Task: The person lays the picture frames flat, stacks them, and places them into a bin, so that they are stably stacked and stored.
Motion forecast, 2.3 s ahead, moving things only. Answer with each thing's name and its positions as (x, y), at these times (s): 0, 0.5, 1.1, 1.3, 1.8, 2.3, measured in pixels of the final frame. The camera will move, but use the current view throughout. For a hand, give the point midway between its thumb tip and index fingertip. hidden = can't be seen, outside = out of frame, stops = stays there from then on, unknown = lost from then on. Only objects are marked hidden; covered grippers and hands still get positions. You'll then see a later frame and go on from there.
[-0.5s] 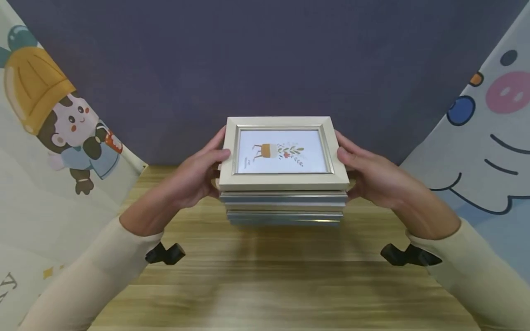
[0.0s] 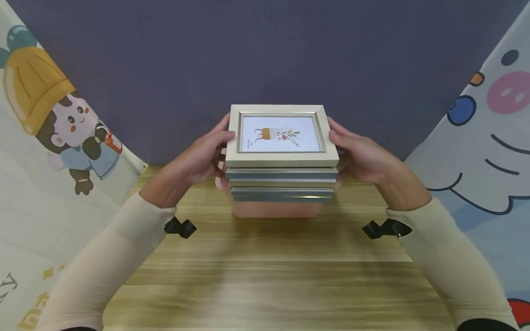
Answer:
stack of picture frames: (282, 150) (281, 143) (280, 146) (279, 150) (278, 156) (275, 163)
left hand: (234, 118) (239, 112) (244, 118) (244, 124) (244, 135) (246, 144)
right hand: (328, 120) (324, 113) (319, 121) (317, 125) (311, 136) (306, 146)

